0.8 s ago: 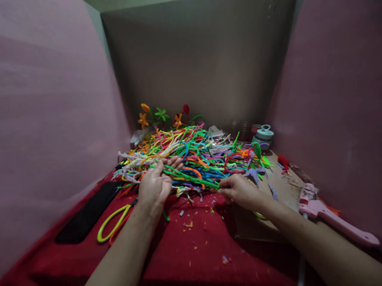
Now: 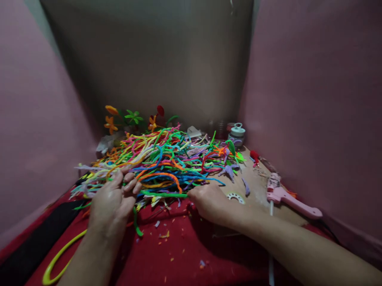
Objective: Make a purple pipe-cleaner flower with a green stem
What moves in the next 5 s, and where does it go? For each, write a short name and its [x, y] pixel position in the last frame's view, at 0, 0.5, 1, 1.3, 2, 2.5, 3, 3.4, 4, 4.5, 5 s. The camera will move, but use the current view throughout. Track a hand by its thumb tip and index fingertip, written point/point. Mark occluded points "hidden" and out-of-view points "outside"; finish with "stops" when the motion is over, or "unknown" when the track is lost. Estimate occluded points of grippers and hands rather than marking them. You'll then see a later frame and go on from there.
bunch of green pipe cleaners: [160, 195] [163, 189] [163, 188] [160, 190] [160, 182] [163, 174] [159, 187] [154, 188] [159, 188] [160, 181] [154, 177]
left hand: [126, 170]/[128, 170] [124, 170]/[123, 170] [125, 168]/[127, 168] [124, 172]/[121, 170] [129, 176]/[124, 166] [141, 174]/[147, 167] [135, 177]/[142, 172] [131, 173]/[131, 167] [133, 176]/[137, 172] [139, 183]/[147, 187] [160, 179]/[164, 179]
right hand: [198, 200]/[195, 203] [199, 194]/[196, 196] [199, 190]/[200, 195] [198, 192]/[197, 194] [197, 191]/[199, 194] [199, 186]/[190, 183] [209, 163]/[205, 160] [231, 148]/[233, 140] [193, 188]/[193, 189] [196, 177]/[195, 182] [193, 185]/[193, 188]

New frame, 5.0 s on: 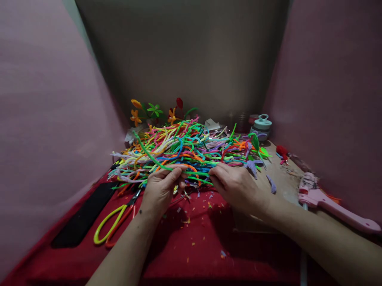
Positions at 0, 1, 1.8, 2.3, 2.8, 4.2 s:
bunch of green pipe cleaners: [175, 166] [175, 179] [180, 176] [184, 180] hidden [198, 167]
left hand: [182, 168]/[186, 168] [137, 160]/[136, 156] [143, 159]/[145, 157] [170, 152]/[167, 145] unknown
right hand: [214, 176]/[213, 180] [212, 198]/[218, 205] [209, 180]/[213, 191] [193, 153]/[189, 153] [212, 131]/[208, 134] [225, 140]/[225, 142]

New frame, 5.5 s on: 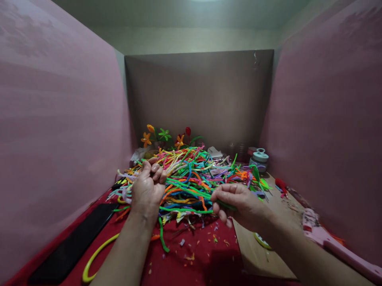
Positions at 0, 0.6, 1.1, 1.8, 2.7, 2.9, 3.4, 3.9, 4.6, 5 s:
bunch of green pipe cleaners: [186, 188] [184, 193] [187, 194] [186, 196] [189, 195] [187, 190] [161, 180] [177, 191] [168, 208] [170, 205]
green pipe cleaner: [185, 211] [185, 212] [188, 210] [190, 208] [199, 218] [195, 208] [182, 208] [184, 209] hidden hidden
left hand: [148, 160]/[155, 160] [147, 161]/[153, 161] [150, 162]/[156, 163] [152, 163]/[158, 164] [161, 165]/[166, 165] [157, 165]/[162, 164] [115, 163]/[116, 160] [143, 166]/[145, 164] [142, 174]/[140, 174] [144, 175]/[141, 174]
right hand: [216, 193]/[214, 200] [215, 210]/[212, 209] [216, 210]/[215, 210] [217, 215]/[214, 213] [219, 232]/[208, 217] [216, 233]/[207, 226] [223, 215]/[212, 212] [222, 214]/[212, 211] [198, 215]/[198, 219] [192, 220]/[192, 219]

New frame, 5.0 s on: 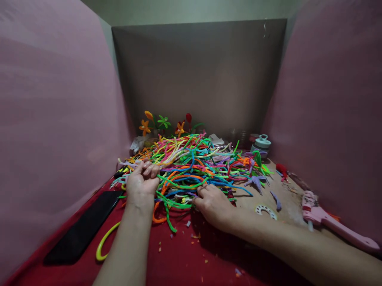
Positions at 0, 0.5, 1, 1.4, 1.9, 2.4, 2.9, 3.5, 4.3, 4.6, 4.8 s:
bunch of green pipe cleaners: [174, 191] [172, 191] [170, 195] [171, 187] [175, 188] [200, 193] [201, 191] [196, 196] [183, 188] [196, 191] [201, 194]
left hand: [146, 162]/[143, 162] [142, 162]/[139, 163] [139, 163]/[137, 163] [135, 164]/[134, 161] [145, 161]/[142, 157] [179, 159]/[182, 157] [179, 156]/[181, 160] [176, 157]/[180, 161] [143, 159]/[147, 157] [165, 162]/[170, 160] [171, 163]/[175, 160]
right hand: [196, 203]/[196, 203] [196, 205]/[196, 205] [197, 207]/[195, 209] [197, 192]/[195, 194] [210, 169]/[208, 171] [204, 182]/[206, 184] [199, 191]/[203, 192] [199, 202]/[195, 208] [208, 189]/[205, 195] [211, 181]/[204, 184] [218, 166]/[212, 169]

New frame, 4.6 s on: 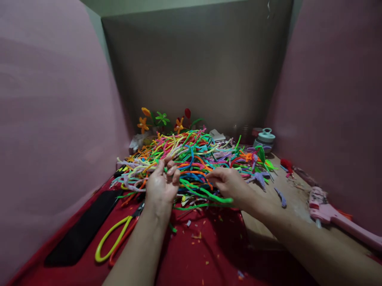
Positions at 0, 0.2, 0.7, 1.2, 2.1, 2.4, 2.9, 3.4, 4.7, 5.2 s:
bunch of green pipe cleaners: [196, 190] [201, 192] [198, 189] [205, 189] [204, 188] [204, 189] [206, 190] [203, 189] [198, 183] [203, 204]
green pipe cleaner: hidden hidden hidden hidden [203, 140] [209, 141] [221, 129] [200, 130] [101, 168] [104, 185]
left hand: [163, 160]/[168, 158] [169, 161]/[173, 158] [172, 163]/[176, 158] [177, 159]/[181, 154] [178, 159]/[183, 152] [179, 160]/[183, 154] [178, 160]/[183, 154] [178, 160]/[183, 155] [179, 161]/[184, 157] [183, 162]/[189, 161]
right hand: [211, 179]/[204, 182] [218, 164]/[212, 166] [200, 157]/[194, 153] [207, 175]/[197, 174] [210, 146]/[208, 150] [224, 136]/[222, 139] [243, 130]/[239, 132] [228, 136]/[226, 140] [101, 183]/[97, 186] [185, 155]/[184, 158]

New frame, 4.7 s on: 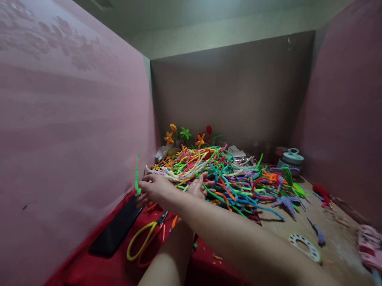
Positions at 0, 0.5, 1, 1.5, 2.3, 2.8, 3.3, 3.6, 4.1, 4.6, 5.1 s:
bunch of green pipe cleaners: [220, 199] [225, 221] [218, 220] [216, 217] [217, 220] [216, 222] stops
green pipe cleaner: [137, 173] [137, 189] stops
left hand: [202, 174]/[207, 171] [207, 175]/[211, 175] [208, 176]/[209, 174] [199, 170]/[203, 170] [196, 168]/[201, 167] [201, 169]/[206, 167] stops
right hand: [141, 186]/[137, 189] [207, 169]/[206, 171] unknown

